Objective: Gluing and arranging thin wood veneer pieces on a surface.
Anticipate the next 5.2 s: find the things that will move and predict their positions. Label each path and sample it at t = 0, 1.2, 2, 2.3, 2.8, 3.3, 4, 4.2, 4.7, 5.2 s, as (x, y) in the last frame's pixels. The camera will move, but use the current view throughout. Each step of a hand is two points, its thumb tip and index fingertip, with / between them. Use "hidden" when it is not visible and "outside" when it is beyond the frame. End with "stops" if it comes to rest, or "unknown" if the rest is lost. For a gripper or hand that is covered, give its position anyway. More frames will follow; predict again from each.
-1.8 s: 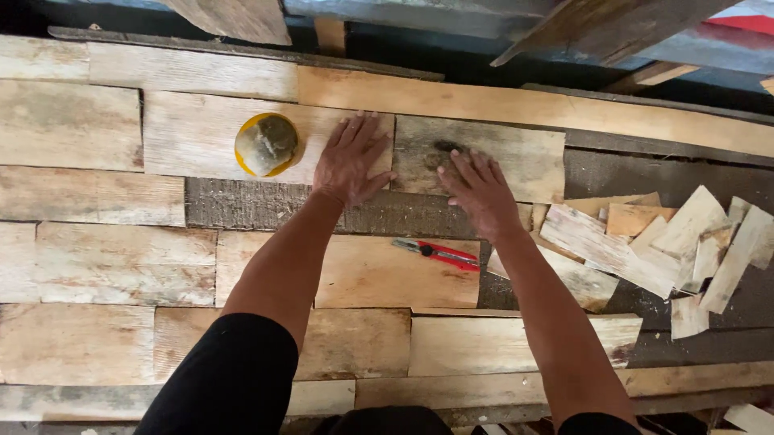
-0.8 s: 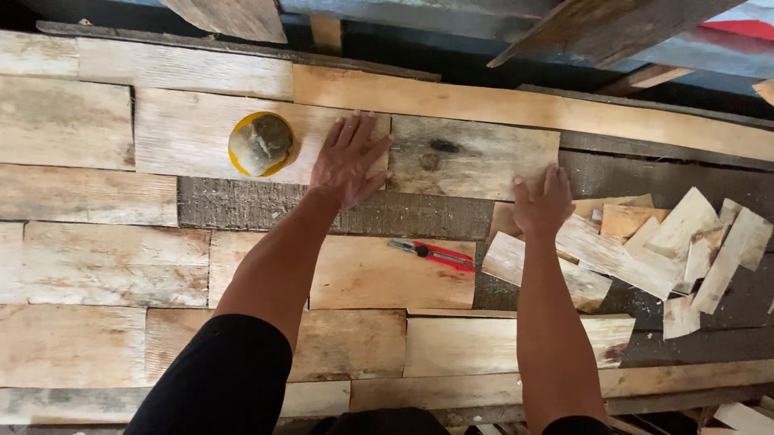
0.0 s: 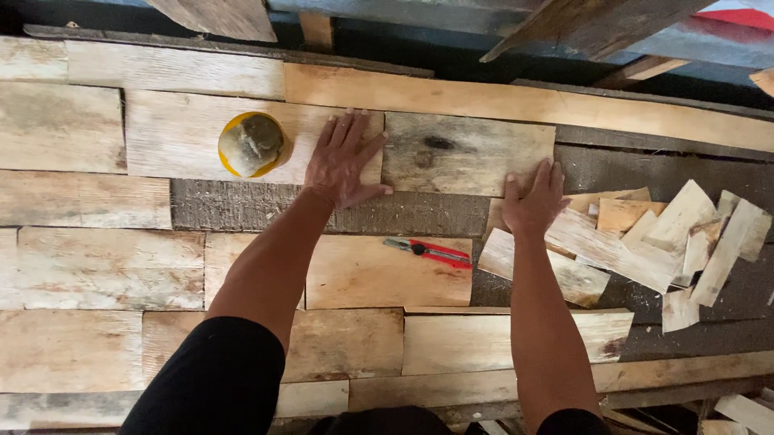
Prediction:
red utility knife: (431, 251) (431, 251) (431, 251) (431, 251) (431, 251) (431, 251) (431, 251) (431, 251) (431, 251) (414, 250)
left hand: (391, 189)/(384, 132) (383, 173)/(383, 130) (381, 168)/(382, 130) (384, 171)/(383, 129) (382, 166)/(381, 123) (380, 163)/(378, 119) (380, 160)/(377, 114) (374, 153)/(374, 110) (380, 165)/(371, 122) (310, 394)/(305, 381)
right hand: (510, 177)/(548, 159) (512, 171)/(550, 154) (500, 171)/(536, 151) (498, 168)/(533, 148) (506, 188)/(559, 161) (484, 215)/(544, 183) (485, 193)/(530, 164) (487, 193)/(537, 164) (435, 306)/(455, 286) (420, 246)/(427, 225)

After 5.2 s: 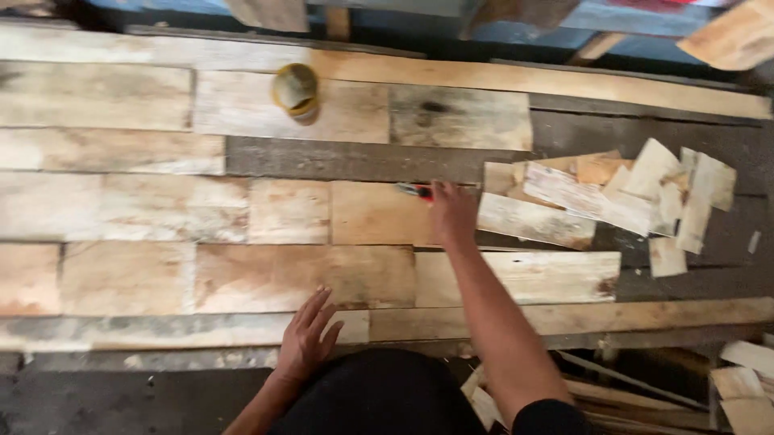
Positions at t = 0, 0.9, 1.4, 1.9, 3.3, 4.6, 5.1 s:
red utility knife: (426, 192) (445, 251) (445, 286) stops
veneer strip with reddish-brown patch: (587, 199) (587, 199) (587, 199) (587, 199) (578, 188) (428, 237) (350, 223)
short cream veneer piece with grey-stained end: (536, 222) (536, 222) (536, 222) (518, 214) stops
left hand: (340, 321)/(336, 307) (343, 328)/(334, 314) (364, 324)/(362, 307) (359, 329)/(354, 320) (364, 340)/(357, 327) (346, 250)/(343, 233) (268, 246)/(262, 234)
right hand: (430, 202)/(435, 182) (446, 259)/(452, 245) (441, 291)/(444, 280) (513, 231)/(523, 195) (534, 194)/(535, 156) (501, 231)/(507, 191) (445, 204)/(444, 191)

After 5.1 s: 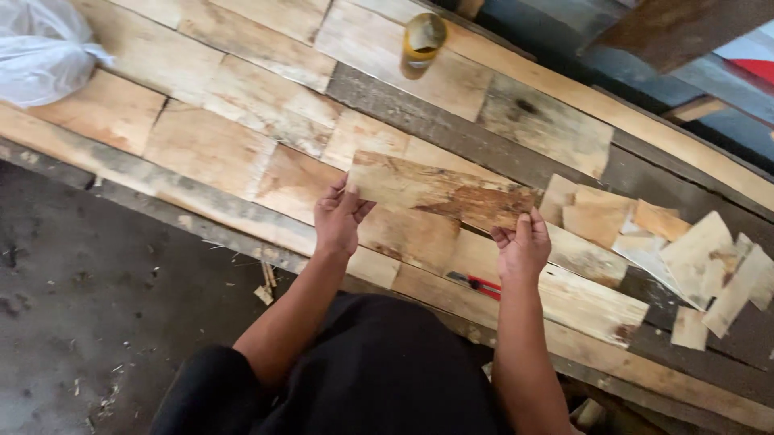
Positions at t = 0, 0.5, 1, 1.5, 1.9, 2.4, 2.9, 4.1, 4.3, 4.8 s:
veneer strip with reddish-brown patch: (441, 193) (397, 161) (384, 101) (383, 92) (384, 94) (384, 93) (389, 100) (527, 307) (546, 310) (552, 309)
left hand: (352, 187)/(351, 175) (320, 150)/(322, 144) (313, 90)/(313, 86) (314, 83)/(316, 82) (317, 85)/(315, 85) (319, 86)/(317, 85) (322, 89)/(319, 87) (367, 241)/(363, 238) (373, 253)/(367, 251) (371, 267)/(364, 264)
right hand: (524, 215)/(526, 204) (478, 187)/(482, 183) (460, 147)/(466, 146) (454, 145)/(459, 142) (453, 148)/(457, 146) (452, 147)/(456, 145) (460, 155)/(467, 154) (588, 310)/(587, 303) (599, 306)/(594, 304) (668, 320)/(686, 322)

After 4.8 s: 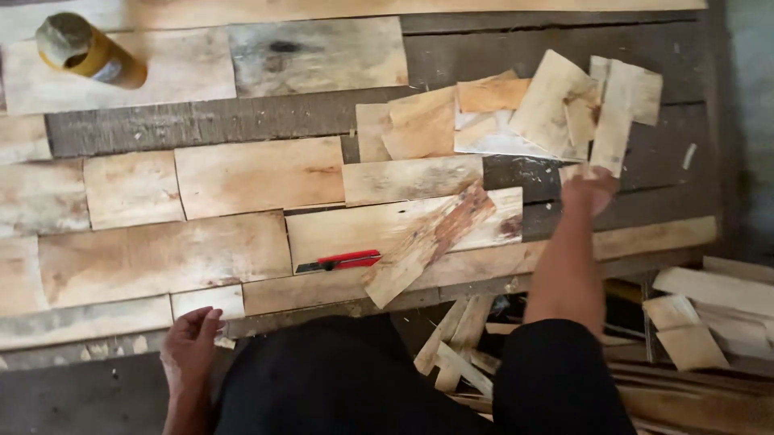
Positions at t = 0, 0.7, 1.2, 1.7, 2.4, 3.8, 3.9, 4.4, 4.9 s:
pale veneer strip with small grey mark: (614, 118) (617, 130) (469, 138) (244, 225) (172, 219) (177, 259) (178, 236) (84, 231) (141, 238)
left hand: (215, 314)/(212, 311) (226, 321)/(221, 320) (298, 258)/(292, 248) (163, 227)/(172, 229) (109, 250)/(105, 250) (84, 280)/(134, 269) (100, 273)/(141, 260) (83, 282)/(86, 260) (72, 240)/(64, 225)
right hand: (575, 177)/(594, 170) (582, 178)/(630, 177) (476, 212)/(519, 193) (317, 259)/(340, 206) (249, 218)/(261, 186) (251, 217)/(253, 233) (240, 220)/(236, 229) (158, 251)/(174, 210) (223, 199)/(226, 193)

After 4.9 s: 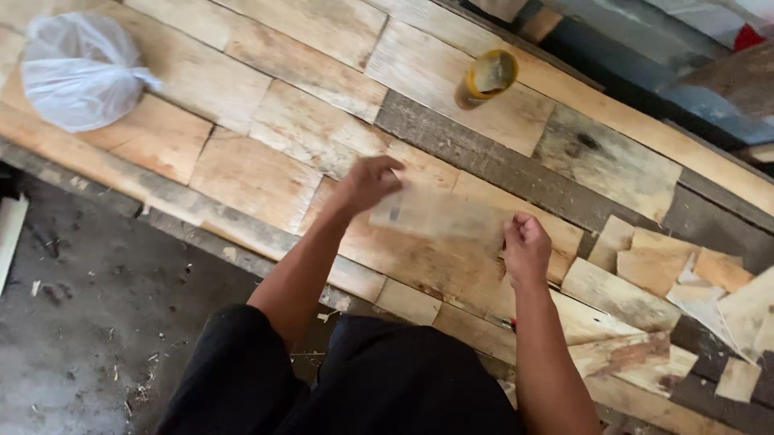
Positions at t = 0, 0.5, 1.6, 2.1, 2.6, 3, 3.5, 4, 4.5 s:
pale veneer strip with small grey mark: (440, 215) (447, 144) (437, 136) (438, 139) (438, 136) stops
left hand: (403, 187)/(400, 170) (387, 112)/(388, 107) (389, 103)/(388, 101) (390, 104)/(387, 105) (392, 104)/(387, 105) (390, 105)/(387, 104) (391, 103)/(387, 103) (388, 101)/(389, 103) (408, 124)/(399, 105)
right hand: (507, 223)/(507, 219) (503, 164)/(510, 159) (493, 164)/(496, 163) (492, 167)/(496, 165) (493, 164)/(495, 161) (491, 166)/(493, 163) (491, 164)/(493, 161) stops

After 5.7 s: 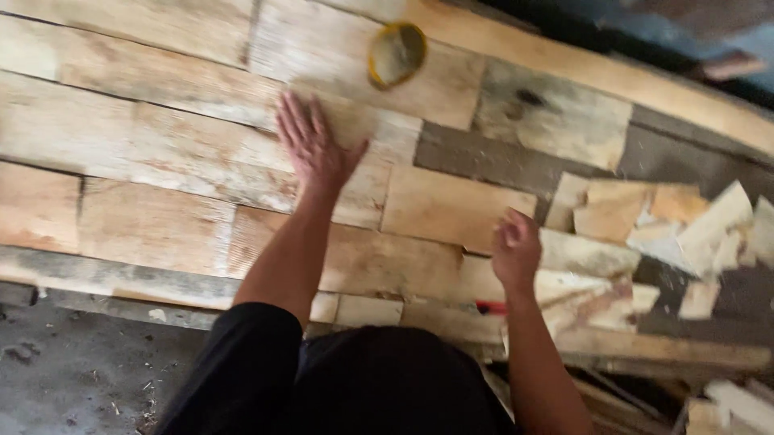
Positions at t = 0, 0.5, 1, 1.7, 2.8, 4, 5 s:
red utility knife: (489, 308) (494, 311) (487, 302) (392, 78) (358, 86) (275, 89) (273, 94)
yellow can with a stone on top: (395, 56) (395, 56) (395, 56) (367, 42) (347, 33) (353, 36) (353, 36)
pale veneer strip with small grey mark: (353, 129) (349, 130) (341, 118) (317, 115) (315, 120) (305, 118) (304, 125)
left hand: (366, 138)/(308, 93) (372, 141)/(307, 100) (355, 126)/(300, 79) (337, 126)/(279, 83) (332, 126)/(277, 87) (327, 125)/(264, 98) (329, 125)/(267, 101)
right hand: (497, 227)/(508, 212) (504, 317)/(505, 300) (487, 305)/(485, 295) (374, 84)/(388, 57) (339, 76)/(355, 31) (306, 96)/(283, 76) (301, 96)/(284, 84)

